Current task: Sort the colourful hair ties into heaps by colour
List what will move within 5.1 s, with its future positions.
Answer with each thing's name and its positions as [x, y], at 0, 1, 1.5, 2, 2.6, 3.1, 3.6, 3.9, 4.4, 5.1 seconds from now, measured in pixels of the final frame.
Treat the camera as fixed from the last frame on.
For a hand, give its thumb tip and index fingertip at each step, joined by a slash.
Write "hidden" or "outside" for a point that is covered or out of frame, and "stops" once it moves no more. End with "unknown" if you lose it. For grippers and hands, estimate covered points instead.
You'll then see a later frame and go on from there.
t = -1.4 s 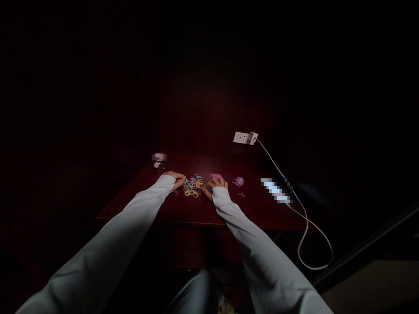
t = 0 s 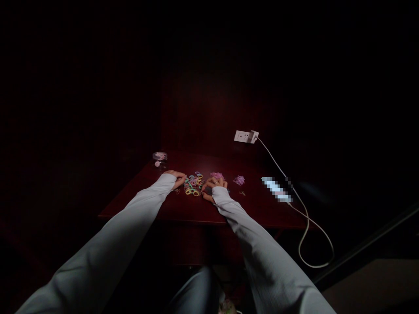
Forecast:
small brown hair tie: hidden hidden hidden hidden [197, 180] [196, 181] [237, 180] [252, 189] [246, 191] hidden
left hand: [186, 177]/[183, 182] [194, 185]/[187, 184] [195, 189]/[189, 186] [194, 188]/[191, 186] [192, 183]/[193, 185] [193, 183]/[193, 186] [189, 176]/[187, 179] [189, 175]/[184, 180] [188, 174]/[183, 180] [182, 166]/[180, 175]
right hand: [202, 193]/[201, 190] [198, 182]/[200, 182] [198, 182]/[199, 183] [195, 182]/[198, 184] [199, 178]/[199, 180] [198, 179]/[198, 183] [238, 178]/[238, 182] [255, 186]/[254, 190] [248, 187]/[247, 191] [195, 186]/[194, 183]

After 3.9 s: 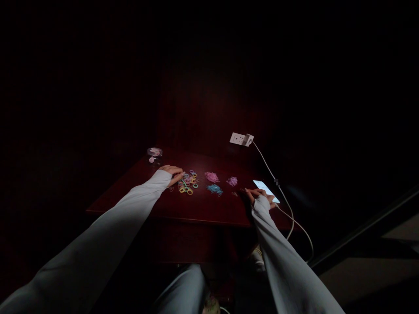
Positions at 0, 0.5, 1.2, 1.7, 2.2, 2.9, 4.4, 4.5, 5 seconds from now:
small brown hair tie: hidden hidden hidden hidden hidden [195, 179] [237, 193] stops
left hand: [184, 173]/[178, 178] [183, 172]/[177, 178] [178, 164]/[175, 173] [181, 167]/[178, 175] [183, 172]/[179, 178] [189, 180]/[190, 182] [182, 168]/[178, 176] stops
right hand: [248, 187]/[246, 192] [241, 188]/[240, 192] [190, 184]/[188, 182] [192, 183]/[193, 185] [195, 180]/[195, 184] [195, 179]/[196, 182] [238, 187]/[240, 194] [238, 189]/[240, 195] [243, 190]/[242, 193]

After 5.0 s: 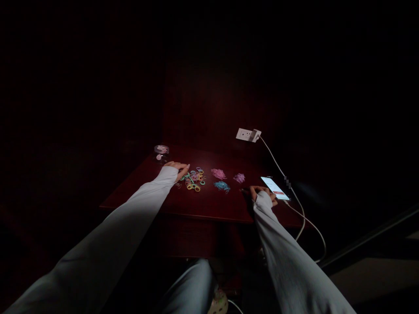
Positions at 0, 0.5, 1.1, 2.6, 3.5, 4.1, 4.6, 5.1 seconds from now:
small brown hair tie: hidden hidden hidden [194, 174] [193, 174] [194, 175] [235, 179] [244, 189]
right hand: [251, 187]/[249, 190] [204, 184]/[205, 182] [178, 185]/[180, 180] [195, 170]/[195, 176] [196, 170]/[194, 175] [193, 173]/[193, 176] [237, 175]/[236, 179] [246, 185]/[246, 189]

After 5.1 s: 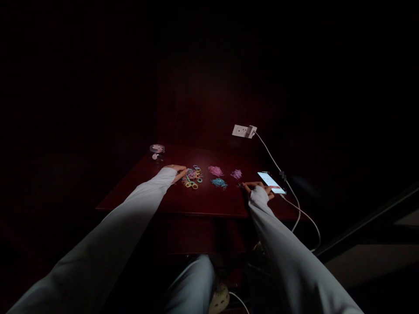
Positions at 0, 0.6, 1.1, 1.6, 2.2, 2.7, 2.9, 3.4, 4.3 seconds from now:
left hand: [187, 170]/[184, 175] [187, 170]/[182, 176] [177, 164]/[177, 166] [180, 169]/[180, 170] [180, 170]/[180, 171] [179, 170]/[179, 171] [180, 170]/[179, 171] [185, 170]/[184, 171] [188, 173]/[186, 174]
right hand: [244, 181]/[244, 185] [250, 179]/[248, 182] [208, 177]/[207, 177] [199, 177]/[199, 176] [199, 177]/[198, 176] [198, 178]/[197, 177] [198, 177]/[197, 177] [198, 178]/[198, 177] [193, 176]/[193, 176]

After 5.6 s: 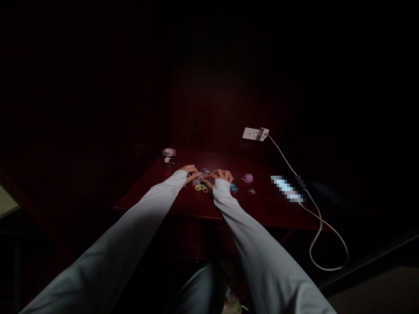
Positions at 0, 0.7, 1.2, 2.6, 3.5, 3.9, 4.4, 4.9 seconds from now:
small brown hair tie: [203, 177] [203, 178] [202, 177] [252, 190] hidden hidden [251, 192] [251, 192]
left hand: [199, 174]/[197, 178] [200, 175]/[198, 179] [200, 175]/[198, 179] [189, 168]/[189, 172] [188, 168]/[188, 172] [188, 165]/[186, 172] stops
right hand: [204, 177]/[205, 179] [205, 176]/[205, 179] [205, 176]/[205, 178] [255, 188]/[257, 191] [249, 183]/[249, 186] [252, 181]/[249, 189] [265, 186]/[259, 194] [263, 184]/[259, 190]

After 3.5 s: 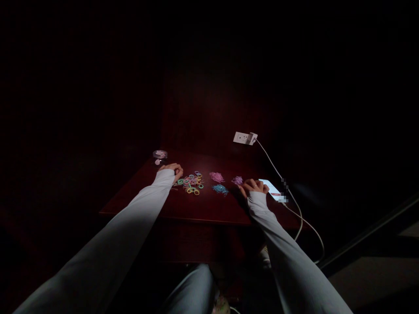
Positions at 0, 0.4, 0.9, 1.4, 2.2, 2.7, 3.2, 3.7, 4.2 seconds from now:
small brown hair tie: hidden hidden hidden hidden hidden hidden [190, 178] [192, 181] [246, 191]
left hand: [180, 170]/[180, 174] [180, 168]/[177, 174] [180, 168]/[178, 174] [178, 166]/[176, 172] [177, 185]/[175, 187] [180, 181]/[176, 184] [190, 176]/[186, 180] [188, 172]/[185, 178] [184, 169]/[183, 177]
right hand: [239, 185]/[239, 188] [241, 183]/[238, 190] [254, 188]/[248, 195] [252, 186]/[248, 191] [197, 184]/[196, 183] [195, 185]/[194, 185] [190, 181]/[190, 179] [192, 180]/[193, 182] [247, 191]/[246, 191]

